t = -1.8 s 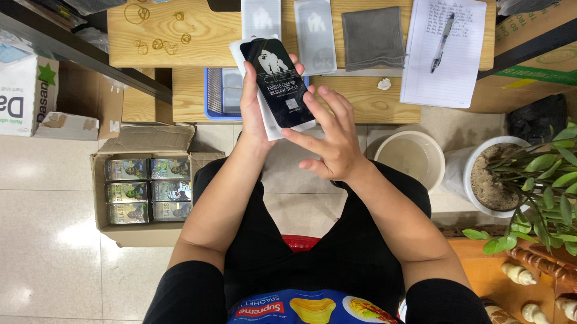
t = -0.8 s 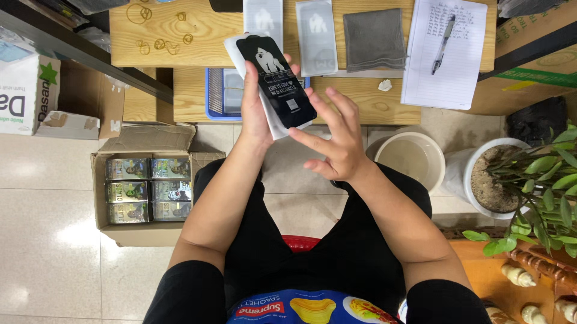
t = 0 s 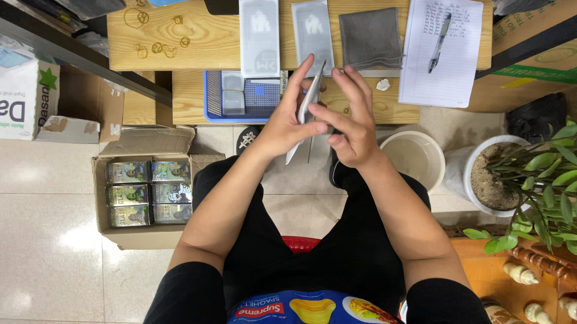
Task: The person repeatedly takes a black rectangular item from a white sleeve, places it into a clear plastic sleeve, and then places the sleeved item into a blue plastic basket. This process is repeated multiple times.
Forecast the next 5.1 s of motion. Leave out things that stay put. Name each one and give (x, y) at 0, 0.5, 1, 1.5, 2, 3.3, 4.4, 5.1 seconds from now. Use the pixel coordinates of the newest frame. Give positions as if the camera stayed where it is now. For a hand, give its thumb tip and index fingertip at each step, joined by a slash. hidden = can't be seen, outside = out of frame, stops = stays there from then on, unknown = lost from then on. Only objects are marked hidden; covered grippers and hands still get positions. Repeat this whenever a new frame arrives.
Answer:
black glass screen protector with gorilla logo: (314, 112) (322, 117) (325, 121) (349, 115) (348, 115) (344, 118) stops
white translucent sleeve: (305, 110) (312, 115) (317, 109) (297, 101) (296, 101) (301, 103) stops
left hand: (327, 131)/(312, 62) (335, 141)/(322, 69) (342, 138)/(320, 69) (317, 103)/(294, 59) (319, 105)/(294, 60) (322, 108)/(312, 70) (321, 105)/(310, 74) (321, 104)/(310, 77)
right hand: (337, 143)/(311, 111) (352, 123)/(335, 87) (343, 103)/(346, 66) (381, 95)/(344, 70) (382, 92)/(345, 72) (381, 97)/(343, 67) (374, 92)/(347, 74) (379, 87)/(342, 71)

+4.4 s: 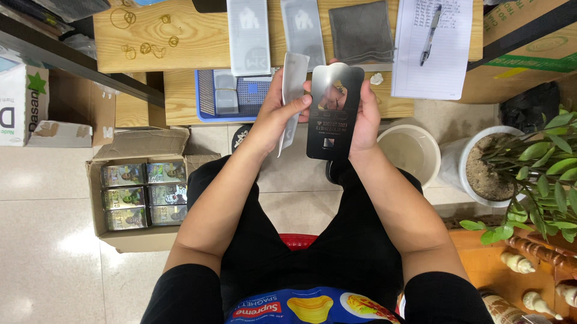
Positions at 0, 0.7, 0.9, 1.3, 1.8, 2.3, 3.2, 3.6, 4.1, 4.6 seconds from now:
black glass screen protector with gorilla logo: (334, 112) (332, 111) (333, 111) (333, 111) (334, 112) (326, 98) (310, 100) (313, 104) (312, 102) (309, 100)
white translucent sleeve: (292, 101) (292, 101) (292, 101) (292, 100) (294, 101) (312, 107) (280, 120) stops
left hand: (311, 102)/(300, 71) (310, 100)/(299, 73) (310, 99)/(299, 74) (310, 99)/(298, 73) (314, 100)/(301, 70) (335, 129)/(322, 75) (282, 85)/(330, 103) (289, 96)/(330, 111) (284, 92)/(329, 107) (286, 84)/(330, 100)
right hand: (363, 87)/(335, 69) (368, 82)/(330, 66) (370, 84)/(331, 64) (368, 87)/(327, 66) (368, 93)/(336, 66) (339, 98)/(349, 59) (344, 102)/(345, 71) (348, 106)/(350, 79) (346, 104)/(348, 75) (345, 103)/(345, 70)

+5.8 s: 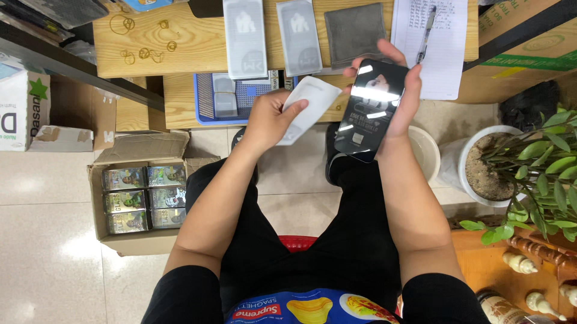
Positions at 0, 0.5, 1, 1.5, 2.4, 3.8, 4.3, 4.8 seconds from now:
black glass screen protector with gorilla logo: (371, 110) (351, 113) (353, 113) (348, 116) (340, 121) (372, 95) (369, 97) (365, 99)
white translucent sleeve: (306, 109) (307, 99) (309, 102) (308, 101) (298, 124) (308, 152) (308, 157) (308, 157)
left hand: (305, 106)/(296, 119) (306, 110)/(298, 116) (306, 113)/(297, 118) (306, 112)/(300, 115) (306, 102)/(310, 94) (326, 139)/(327, 140) (327, 146)/(323, 148) (327, 146)/(327, 147)
right hand: (418, 71)/(379, 48) (376, 77)/(356, 54) (376, 76)/(359, 51) (367, 78)/(353, 55) (355, 82)/(339, 64) (427, 56)/(382, 35) (423, 59)/(378, 36) (420, 60)/(373, 39)

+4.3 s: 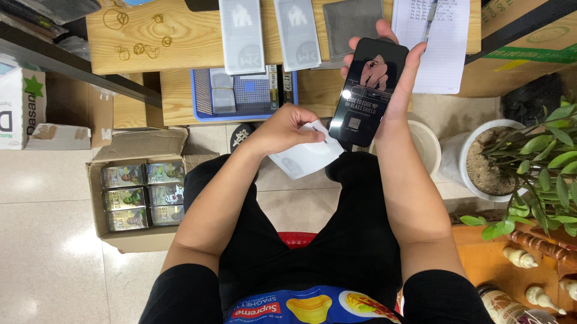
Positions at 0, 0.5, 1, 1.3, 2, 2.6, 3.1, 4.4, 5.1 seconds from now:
black glass screen protector with gorilla logo: (369, 92) (366, 94) (355, 92) (330, 100) (296, 123) (290, 100) (269, 82) (238, 44) (236, 28)
white translucent sleeve: (307, 153) (307, 153) (324, 153) (319, 145) (296, 123) (290, 100) (269, 82) (238, 44) (236, 28)
left hand: (326, 142)/(323, 144) (327, 142)/(326, 143) (336, 138)/(341, 132) (325, 117)/(327, 114) (304, 97)/(303, 89) (291, 80)/(288, 79) (230, 59)/(245, 69) (234, 47)/(231, 47) (270, 59)/(232, 33)
right hand: (425, 51)/(378, 28) (421, 53)/(374, 31) (408, 54)/(370, 31) (365, 62)/(335, 56) (305, 107)/(306, 82) (294, 111)/(297, 102) (281, 128)/(281, 139) (324, 74)/(322, 82) (305, 53)/(316, 72)

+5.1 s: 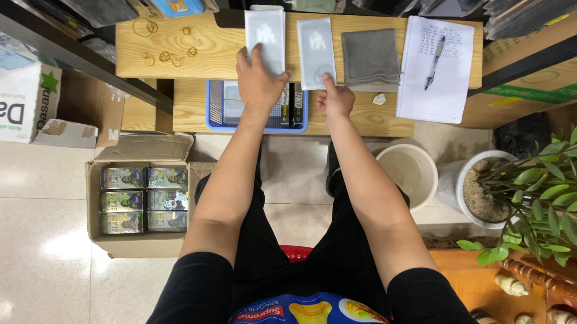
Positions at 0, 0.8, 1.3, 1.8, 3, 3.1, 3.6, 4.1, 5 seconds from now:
black glass screen protector with gorilla logo: (265, 45) (278, 49) stops
white translucent sleeve: (265, 45) (279, 49) stops
black glass screen protector with gorilla logo: (316, 54) (326, 66) (346, 73) (355, 82) (314, 109) (316, 109) (356, 154) (364, 153) (441, 98)
white translucent sleeve: (316, 54) (326, 66) (346, 73) (355, 82) (313, 120) (314, 122) (350, 164) (356, 175) (360, 176)
left hand: (290, 75)/(259, 48) (266, 41)/(251, 38) (259, 36)/(246, 42) (279, 75)/(267, 72) (279, 102)/(333, 110) (283, 102)/(335, 113) (327, 128)/(364, 152) (331, 139)/(370, 164) (337, 174)/(372, 173)
right hand: (325, 73)/(332, 91) (336, 98)/(336, 101) (350, 106)/(354, 105) (353, 116)/(362, 118) (305, 150)/(304, 151) (306, 149)/(303, 149) (390, 127)/(356, 91) (405, 125)/(366, 88) (497, 90)/(476, 63)

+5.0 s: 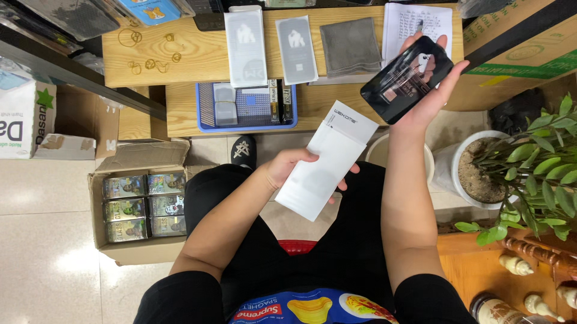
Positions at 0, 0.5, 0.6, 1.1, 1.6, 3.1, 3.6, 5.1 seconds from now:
black glass screen protector with gorilla logo: (408, 80) (335, 117) (324, 126) (301, 128) (268, 106) (265, 101) (294, 124) (291, 119)
white translucent sleeve: (326, 160) (311, 172) (308, 179) (299, 135) (264, 110) (261, 103) (293, 124) (290, 114)
left hand: (316, 163)/(354, 160) (304, 127)/(346, 138) (303, 119)/(345, 132) (282, 109)/(322, 121) (239, 92)/(284, 90) (233, 79)/(287, 82) (276, 100)/(305, 111) (268, 102)/(308, 106)
right hand: (466, 68)/(446, 44) (379, 79)/(349, 68) (362, 85)/(338, 73) (320, 116)/(316, 79) (281, 165)/(258, 138) (266, 191)/(247, 158) (295, 147)/(277, 115) (315, 131)/(314, 83)

